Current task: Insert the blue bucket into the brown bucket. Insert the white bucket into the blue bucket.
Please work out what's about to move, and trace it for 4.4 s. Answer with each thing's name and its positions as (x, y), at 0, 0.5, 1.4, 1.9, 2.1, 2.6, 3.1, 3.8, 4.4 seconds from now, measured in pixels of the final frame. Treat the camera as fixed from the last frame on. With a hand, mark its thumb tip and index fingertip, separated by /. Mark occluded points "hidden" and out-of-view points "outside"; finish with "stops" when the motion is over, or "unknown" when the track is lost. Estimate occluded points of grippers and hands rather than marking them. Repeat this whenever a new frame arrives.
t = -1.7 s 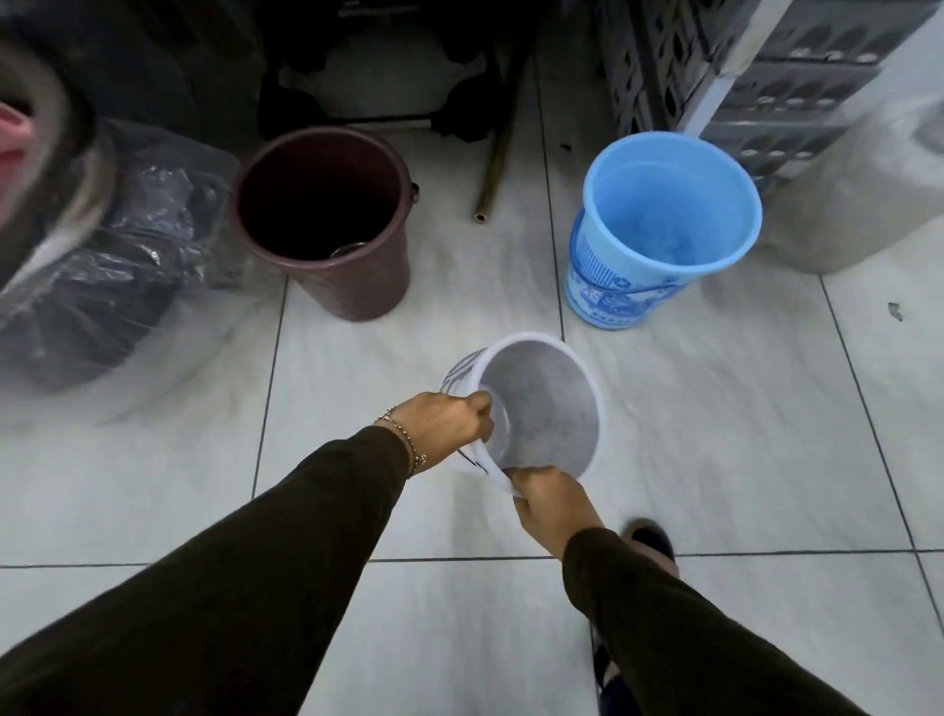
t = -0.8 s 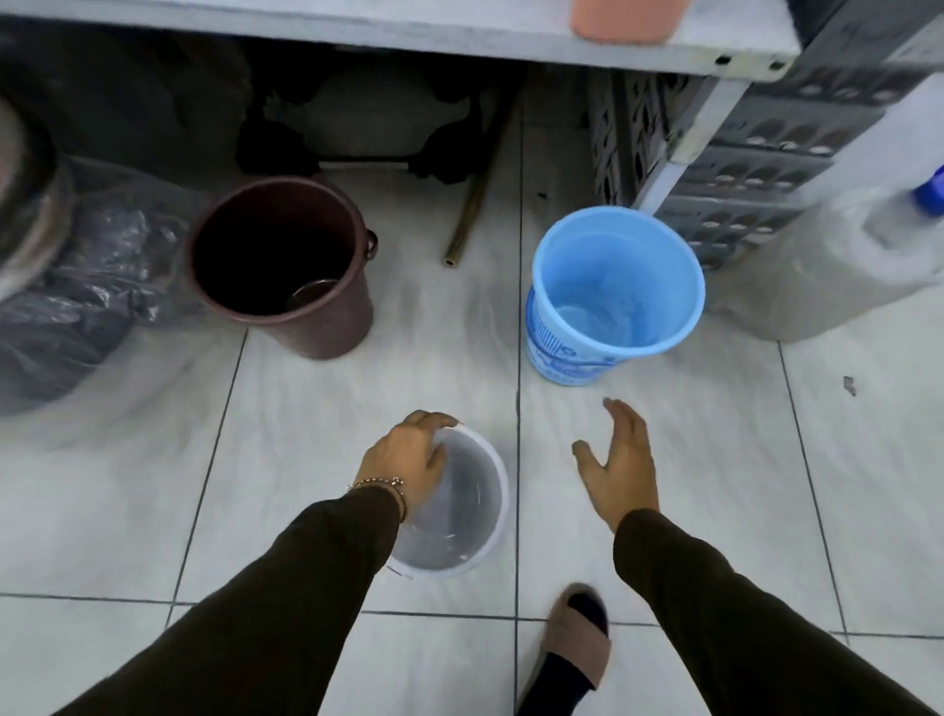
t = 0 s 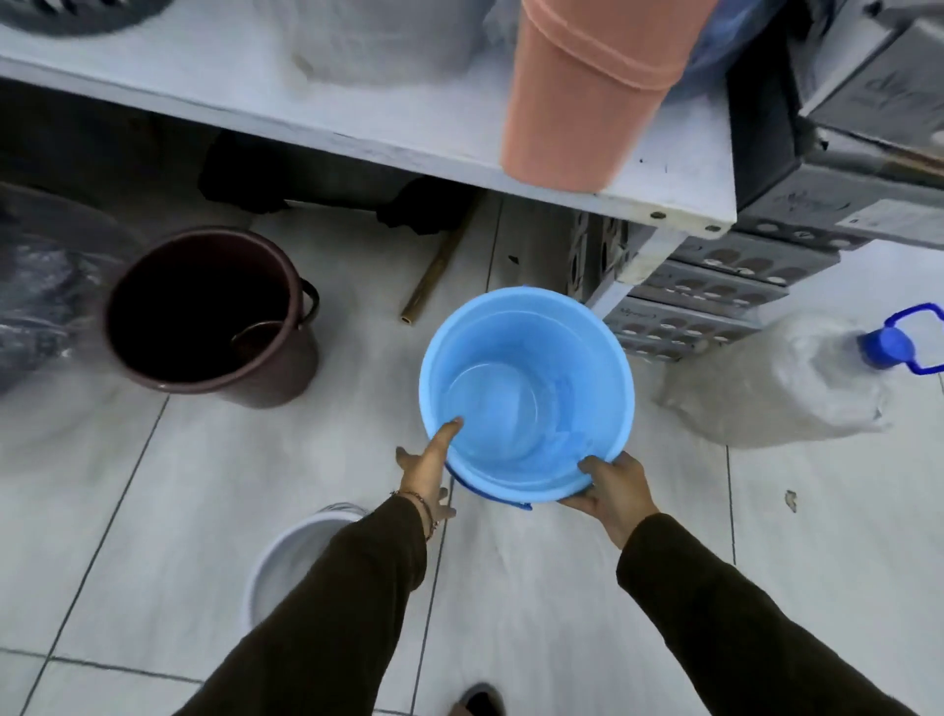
brown plastic bucket: (212, 316) (212, 316) (212, 316) (212, 316) (212, 316) (212, 316) (212, 316) (212, 316) (248, 342)
blue plastic bucket: (527, 394) (261, 267) (165, 330) (153, 340) (153, 340) (153, 340) (153, 340) (153, 340) (162, 344)
white plastic bucket: (299, 568) (299, 568) (299, 568) (299, 568) (299, 568) (353, 541) (169, 309) (189, 353) (195, 364)
left hand: (468, 420)/(415, 443) (75, 348)/(22, 345) (88, 393)/(60, 395) (156, 473)/(111, 450) (228, 594)/(188, 579) (282, 623)/(255, 594) outside/(0, 378) (101, 384)/(52, 394) (88, 388)/(87, 392)
right hand: (581, 468)/(574, 443) (345, 319)/(338, 286) (185, 389)/(244, 358) (292, 548)/(356, 496) (347, 641)/(411, 604) (388, 615)/(399, 601) (234, 377)/(234, 369) (230, 372)/(282, 350) (232, 396)/(269, 379)

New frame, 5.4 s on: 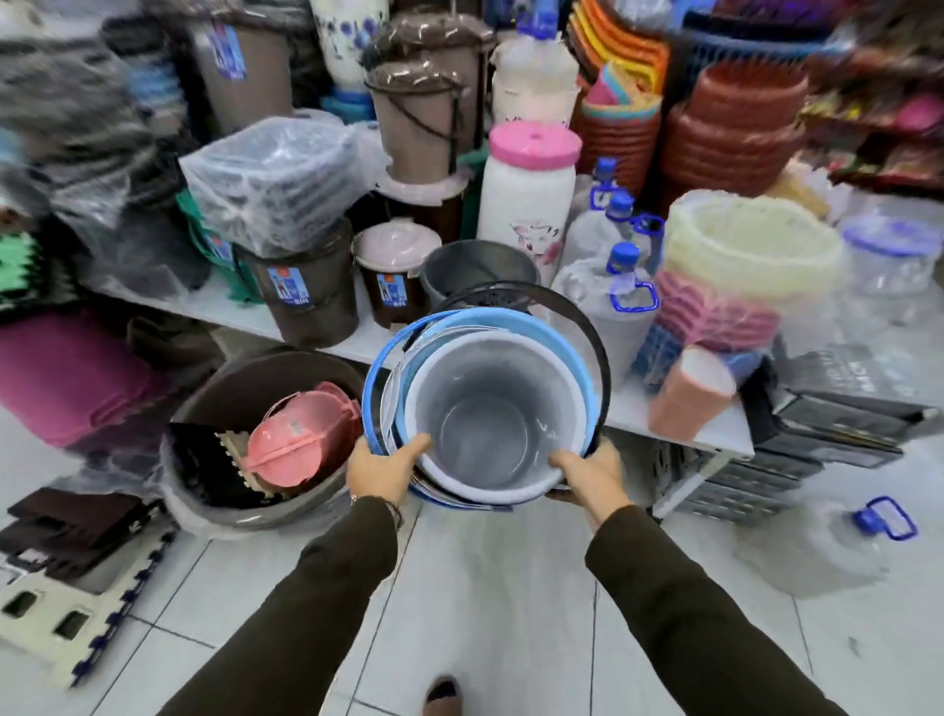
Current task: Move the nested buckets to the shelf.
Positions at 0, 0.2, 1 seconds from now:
brown plastic bucket: (504, 393) (527, 297) (485, 214)
blue plastic bucket: (493, 402) (510, 308) (476, 220)
white plastic bucket: (494, 416) (511, 329) (489, 250)
left hand: (434, 435)/(406, 427) (443, 348)/(413, 345) (441, 225)/(427, 247)
right hand: (551, 459)/(563, 438) (577, 370)/(592, 351) (510, 240)/(522, 252)

